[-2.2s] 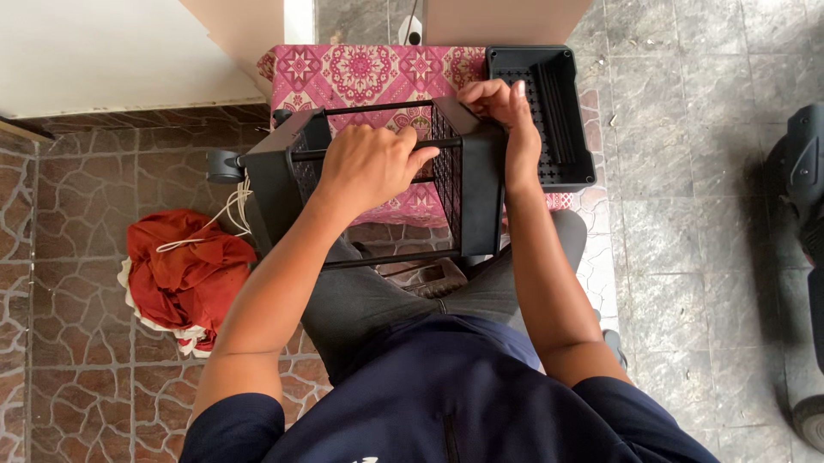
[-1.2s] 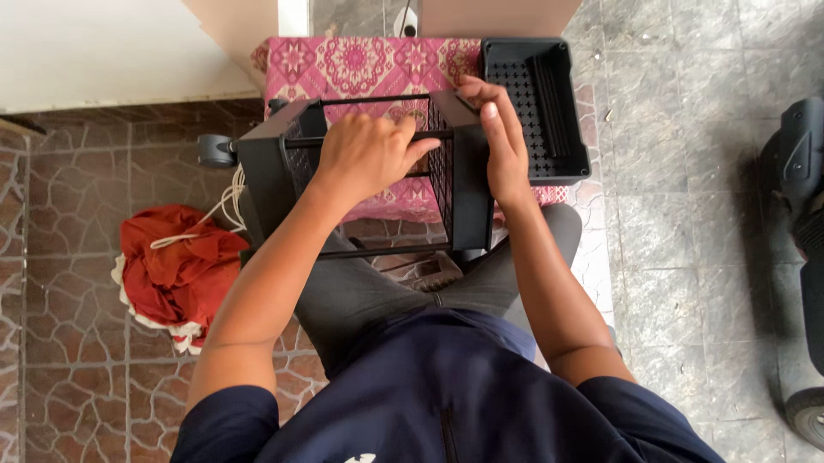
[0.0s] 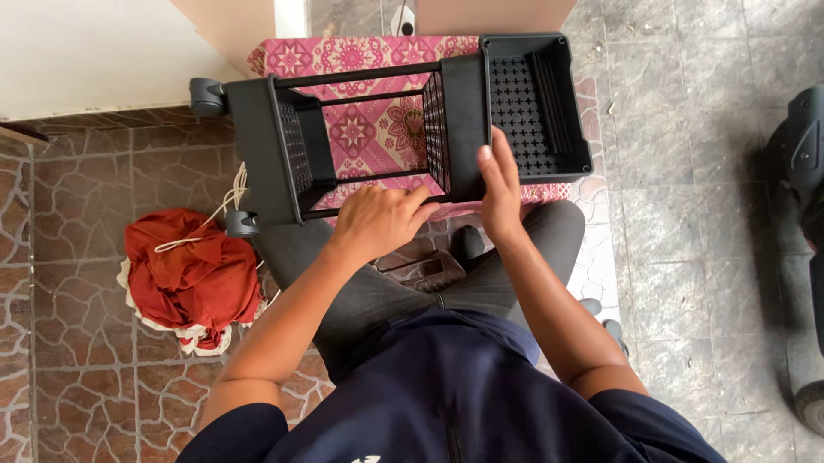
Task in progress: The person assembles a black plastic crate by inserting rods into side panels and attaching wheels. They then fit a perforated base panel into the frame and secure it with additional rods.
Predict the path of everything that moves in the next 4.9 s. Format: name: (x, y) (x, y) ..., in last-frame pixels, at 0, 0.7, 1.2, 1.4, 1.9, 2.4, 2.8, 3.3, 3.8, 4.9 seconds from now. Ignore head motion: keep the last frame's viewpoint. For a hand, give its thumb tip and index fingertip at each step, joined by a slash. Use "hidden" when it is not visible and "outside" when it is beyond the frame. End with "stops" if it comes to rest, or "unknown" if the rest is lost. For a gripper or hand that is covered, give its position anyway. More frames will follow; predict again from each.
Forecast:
black wheeled basket rack: (364, 139) (360, 110) (355, 97) (355, 95) (370, 99) (355, 124) (363, 117) (357, 128) (368, 100) (423, 73)
left hand: (436, 207)/(415, 201) (430, 172)/(400, 167) (376, 156)/(328, 151) (376, 152)/(328, 151) (392, 90)/(333, 86) (351, 71)/(315, 33) (432, 212)/(418, 170) (474, 180)/(416, 140) (440, 160)/(386, 113) (359, 149)/(371, 108)
right hand: (484, 146)/(481, 120) (455, 164)/(456, 149) (441, 165)/(450, 179) (443, 166)/(452, 180) (462, 156)/(455, 150) (445, 153)/(455, 145) (468, 161)/(461, 169) (465, 186)/(459, 175) (471, 176)/(457, 174) (476, 156)/(484, 122)

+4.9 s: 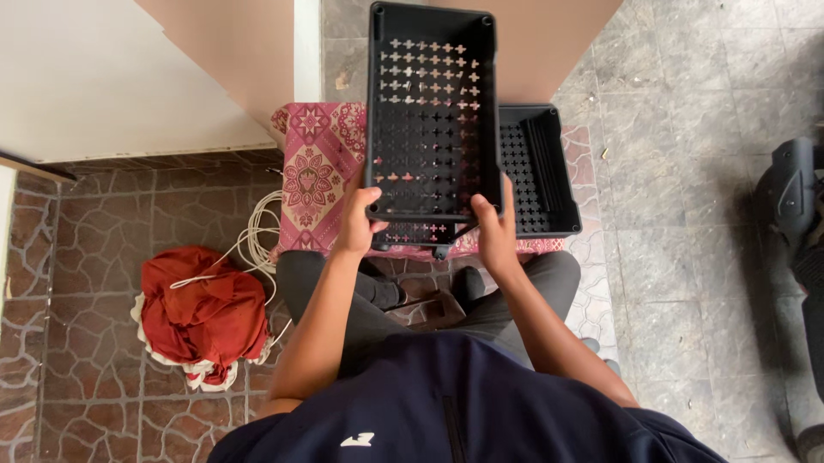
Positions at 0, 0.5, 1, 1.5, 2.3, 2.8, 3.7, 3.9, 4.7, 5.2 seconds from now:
black tube rod: hidden hidden hidden hidden hidden hidden hidden hidden (626, 226) (515, 211)
left hand: (373, 191)/(384, 155) (364, 199)/(376, 167) (364, 200)/(372, 160) (365, 194)/(378, 163) (370, 200)/(358, 159) (367, 207)/(332, 165) (545, 178)/(540, 188) (547, 176)/(543, 188) (531, 218)/(537, 210) (493, 267)/(490, 261)
right hand: (478, 200)/(485, 170) (467, 199)/(485, 163) (464, 211)/(485, 172) (468, 205)/(488, 166) (477, 192)/(489, 156) (511, 196)/(507, 160) (529, 201)/(533, 198) (524, 201)/(533, 203) (680, 229)/(684, 214) (517, 231)/(505, 218)

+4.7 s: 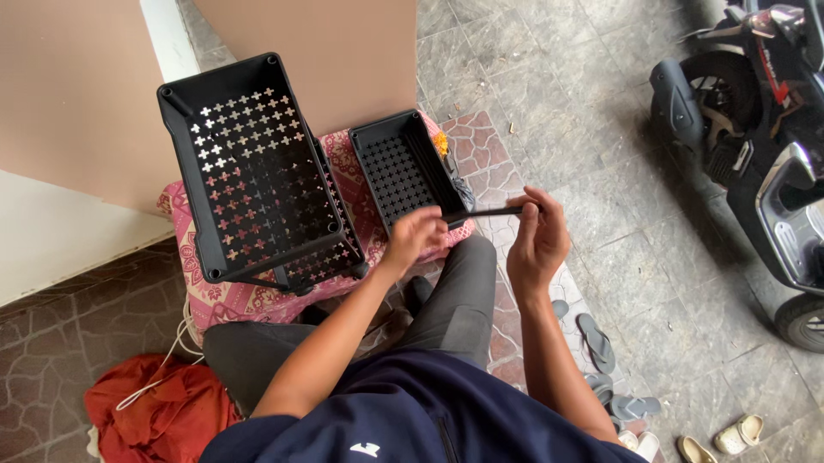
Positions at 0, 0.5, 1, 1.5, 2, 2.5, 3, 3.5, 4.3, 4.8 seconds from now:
black wheeled basket rack: (257, 175) (257, 175) (257, 175) (270, 187) (266, 188) (257, 185) (258, 194) (257, 195) (252, 191) (239, 199)
black tube rod: (483, 213) (389, 230) (375, 241) (326, 264) (317, 266) (202, 258) (163, 249) (165, 251) (217, 229) (211, 230)
left hand: (433, 223)/(439, 214) (397, 286)/(395, 280) (268, 267)/(222, 249) (268, 271)/(227, 245) (268, 269)/(237, 263) (268, 275)/(236, 269) (269, 277)/(241, 270) (271, 278)/(243, 269) (262, 263)/(247, 259) (254, 261)/(232, 252)
right hand: (526, 202)/(525, 187) (383, 253)/(370, 244) (338, 251)/(352, 234) (299, 270)/(309, 256) (292, 273)/(285, 258) (217, 252)/(209, 209) (179, 246)/(121, 185) (170, 257)/(131, 194) (195, 254)/(179, 230) (189, 258)/(181, 247)

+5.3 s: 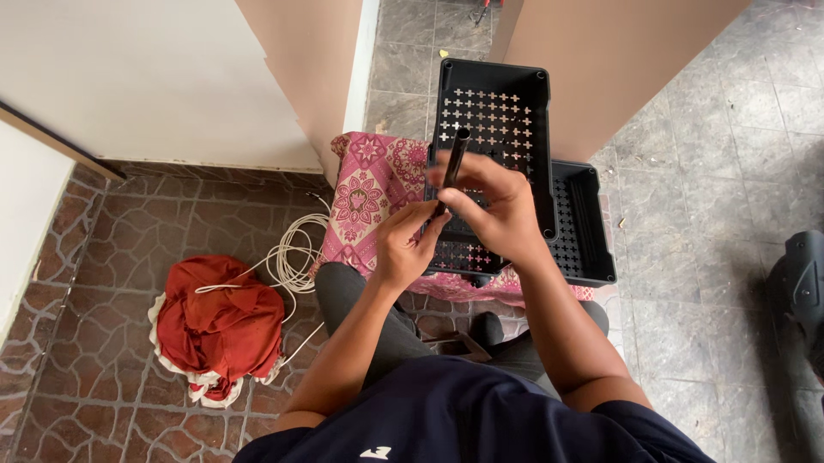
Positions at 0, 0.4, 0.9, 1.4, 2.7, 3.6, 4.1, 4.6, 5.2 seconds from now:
left hand: (444, 217)/(442, 206) (461, 207)/(456, 177) (461, 197)/(445, 217) (469, 200)/(455, 198) (464, 200)/(440, 222) (440, 210)/(439, 197) (446, 210)/(439, 200) (442, 209)/(440, 202) (444, 201)/(440, 193)
right hand: (442, 189)/(439, 163) (443, 175)/(436, 150) (434, 180)/(437, 149) (441, 174)/(438, 143) (437, 185)/(434, 158) (431, 197)/(433, 177) (442, 189)/(433, 164) stops

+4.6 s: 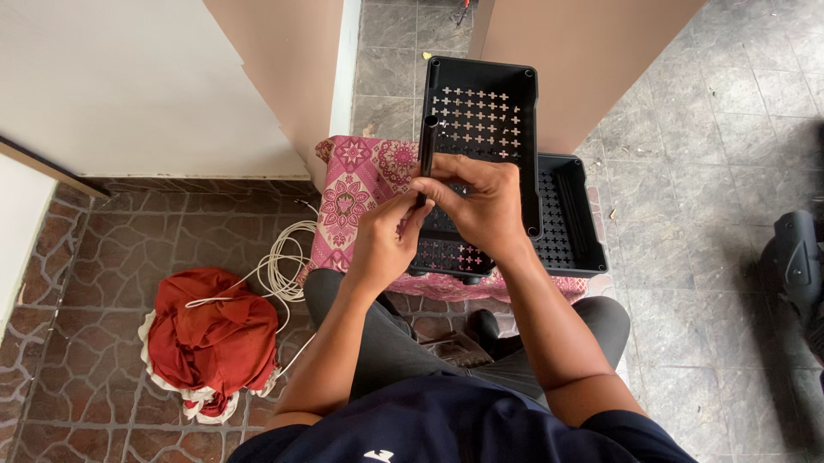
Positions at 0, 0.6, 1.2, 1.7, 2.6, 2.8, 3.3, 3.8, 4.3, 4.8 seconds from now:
right hand: (416, 183)/(421, 161) (422, 176)/(417, 162) (419, 179)/(419, 143) (417, 176)/(418, 154) (408, 186)/(413, 166) (417, 189)/(411, 169) (410, 194)/(415, 173) (418, 164)/(404, 129) (409, 166)/(411, 140) (417, 159)/(411, 137)

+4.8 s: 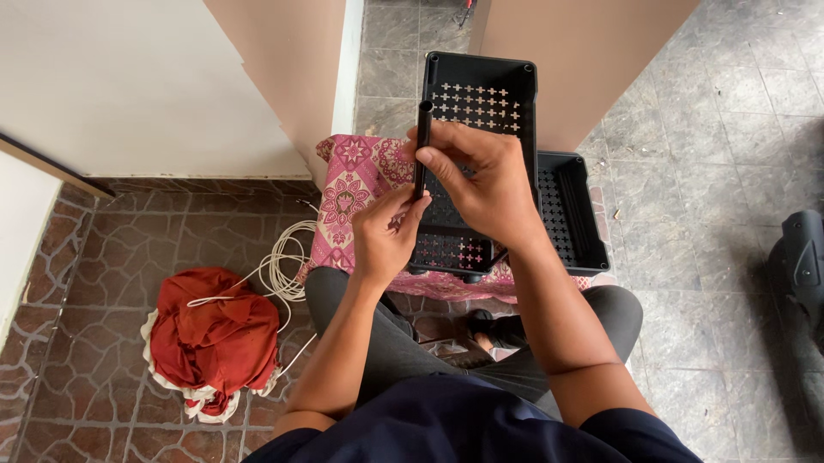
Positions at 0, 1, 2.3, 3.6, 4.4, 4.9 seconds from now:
black wheeled basket rack: (476, 154) (476, 156) (456, 150) stops
black tube rod: (420, 158) (420, 160) (398, 163) stops
black tube rod: hidden hidden hidden hidden (581, 206) (602, 264)
left hand: (426, 199)/(422, 186) (427, 196)/(423, 187) (410, 201)/(393, 173) (565, 218)/(568, 213) (594, 196)/(591, 185) (640, 259)/(663, 228)
right hand: (419, 152)/(413, 130) (409, 166)/(416, 139) (510, 207)/(510, 178) (558, 242)/(564, 231) (565, 262)/(569, 246) (575, 275)/(576, 263)

